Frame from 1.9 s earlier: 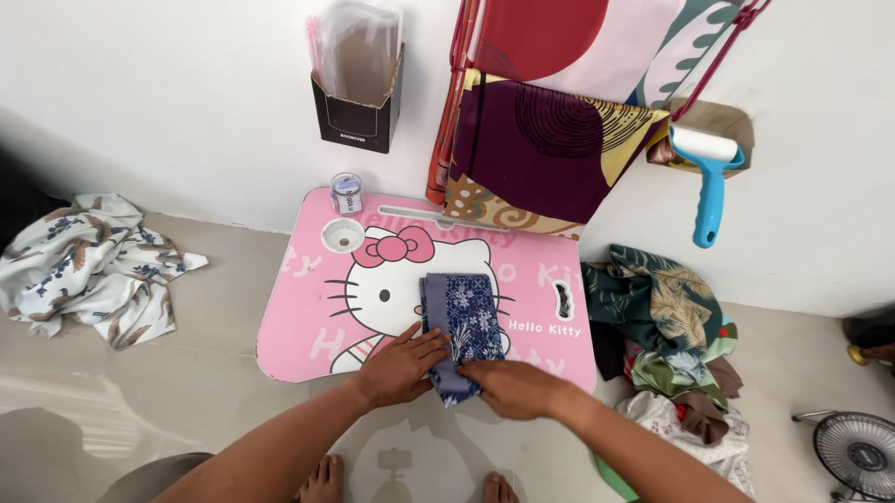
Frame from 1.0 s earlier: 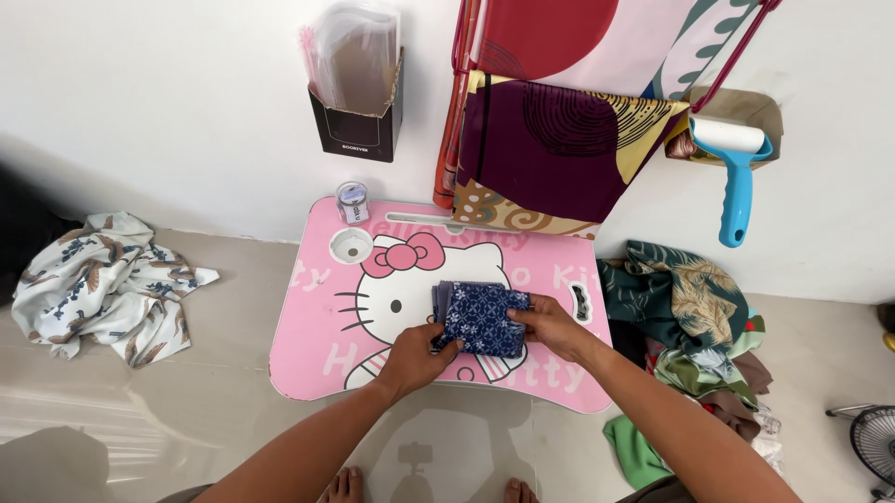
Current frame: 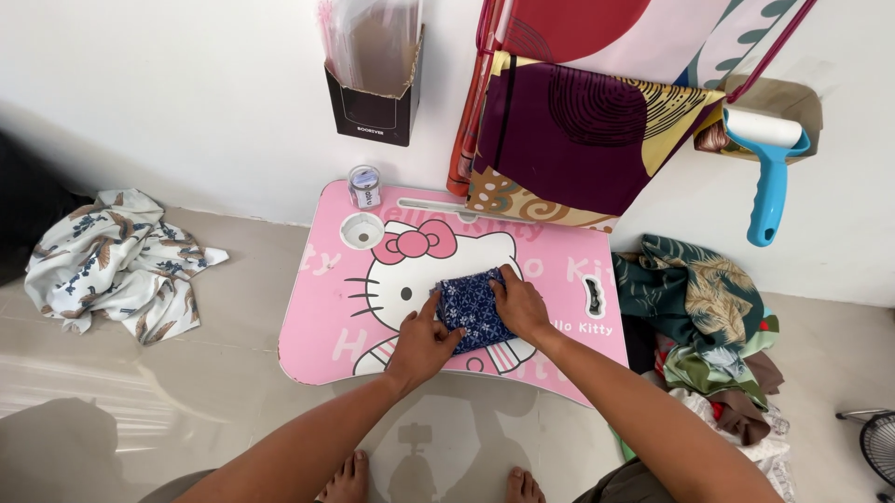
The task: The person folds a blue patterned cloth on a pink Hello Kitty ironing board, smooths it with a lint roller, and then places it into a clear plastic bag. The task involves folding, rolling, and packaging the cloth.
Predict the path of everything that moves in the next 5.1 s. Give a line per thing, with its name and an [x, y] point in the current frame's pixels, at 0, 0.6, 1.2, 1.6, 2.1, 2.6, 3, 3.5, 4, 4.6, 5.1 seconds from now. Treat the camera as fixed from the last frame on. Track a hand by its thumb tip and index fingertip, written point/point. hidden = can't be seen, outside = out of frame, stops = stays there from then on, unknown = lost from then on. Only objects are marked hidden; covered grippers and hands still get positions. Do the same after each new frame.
blue-handled lint roller: [771, 159] [771, 159] [771, 159] [771, 159] [771, 159] [771, 159] [771, 159] [799, 151] [588, 269] [464, 292] [521, 308]
left hand: [461, 332]/[438, 295] [456, 344]/[437, 303] [484, 345]/[484, 313] [472, 341]/[467, 311] [475, 344]/[455, 306] [471, 332]/[457, 297] [499, 346]/[489, 295] [538, 443]/[540, 377] [501, 410]/[505, 349] [501, 420]/[493, 356] [492, 397]/[503, 343]
right hand: [494, 283]/[497, 286] [485, 273]/[496, 269] [485, 275]/[492, 267] [481, 275]/[493, 273] [479, 292]/[480, 264] [498, 295]/[501, 253] [768, 203]/[819, 187] [781, 178]/[814, 157] [607, 302]/[607, 266] [472, 315]/[470, 287] [532, 324]/[530, 301]

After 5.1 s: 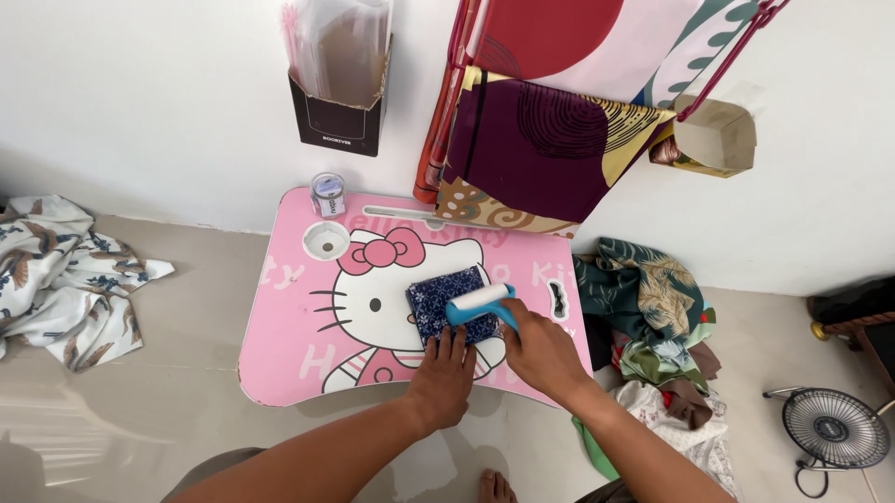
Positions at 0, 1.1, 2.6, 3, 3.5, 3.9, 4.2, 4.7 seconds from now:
blue-handled lint roller: [494, 312] [502, 307] [460, 281] [526, 236] [738, 162] [718, 167] [716, 176] [716, 176]
left hand: [465, 400]/[474, 346] [432, 403]/[441, 342] [451, 417]/[450, 359] [437, 411]/[446, 362] [438, 403]/[444, 357] [444, 396]/[449, 350] [445, 406]/[446, 356] [424, 326]/[421, 293]
right hand: [504, 327]/[502, 304] [528, 318]/[513, 304] [473, 298]/[469, 274] [549, 267]/[551, 232] [733, 194]/[754, 175] [716, 198]/[752, 179] [757, 268]/[780, 230] [667, 312]/[636, 320]

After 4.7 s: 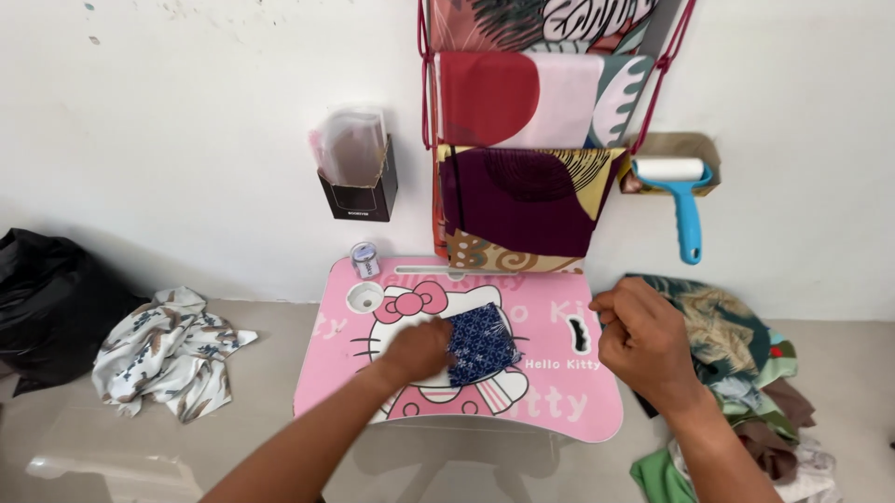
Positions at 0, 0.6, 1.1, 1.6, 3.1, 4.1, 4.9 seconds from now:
white hijabku label: hidden hidden [364, 253] [455, 311] [469, 331] stops
clear plastic bag: hidden hidden hidden hidden hidden [356, 141] [429, 192]
left hand: [447, 360]/[444, 332] [361, 253]/[357, 246] [354, 254]/[354, 251] [446, 323]/[442, 314] [437, 375]/[443, 355] [346, 108]/[347, 106] [408, 163]/[418, 165]
right hand: [626, 307]/[593, 316] [526, 279]/[508, 286] [503, 300]/[490, 303] [465, 309]/[464, 304] [506, 302]/[515, 321] [502, 304]/[514, 318] [539, 230]/[450, 238]

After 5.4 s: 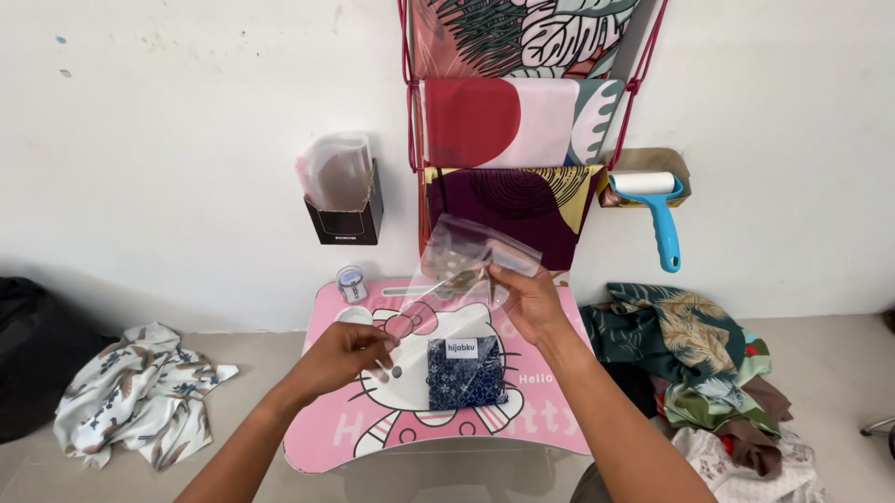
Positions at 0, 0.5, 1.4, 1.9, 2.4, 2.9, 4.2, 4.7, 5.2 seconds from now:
blue floral patterned cloth: [466, 373] [466, 373] [458, 369] [458, 373] [459, 371] [461, 369] [453, 337] [448, 321] [459, 314]
white hijabku label: [461, 348] [461, 348] [455, 345] [459, 350] [464, 346] [470, 345] [453, 308] [446, 295] [459, 300]
clear plastic bag: [447, 286] [392, 295] [355, 405] [377, 385] [384, 396] stops
left hand: [393, 345]/[400, 339] [406, 314]/[408, 308] [358, 350]/[358, 354] [369, 362]/[355, 352] [408, 348]/[395, 327] [399, 364]/[388, 351] [449, 310]/[447, 301] [441, 304]/[440, 297] [451, 306]/[450, 288]
right hand: [491, 271]/[495, 251] [427, 313]/[425, 287] [459, 355]/[456, 335] [462, 361]/[462, 347] [469, 357]/[471, 349] [472, 357]/[477, 349] [473, 298]/[475, 271] [453, 303]/[465, 288] [464, 310]/[472, 286]

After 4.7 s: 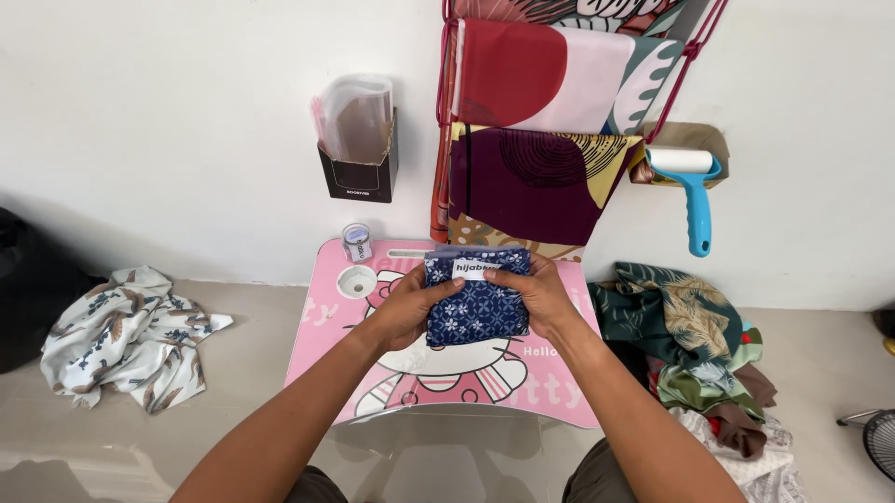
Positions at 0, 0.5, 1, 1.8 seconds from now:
blue floral patterned cloth: [477, 296] [485, 290] [484, 288] [468, 260]
white hijabku label: [475, 268] [485, 275] [483, 288] hidden
left hand: [467, 277]/[463, 268] [475, 280]/[474, 260] [457, 286]/[463, 265] [432, 282]/[452, 262]
right hand: [478, 277]/[491, 261] [489, 284]/[498, 260] [507, 284]/[504, 264] [508, 256]/[516, 227]

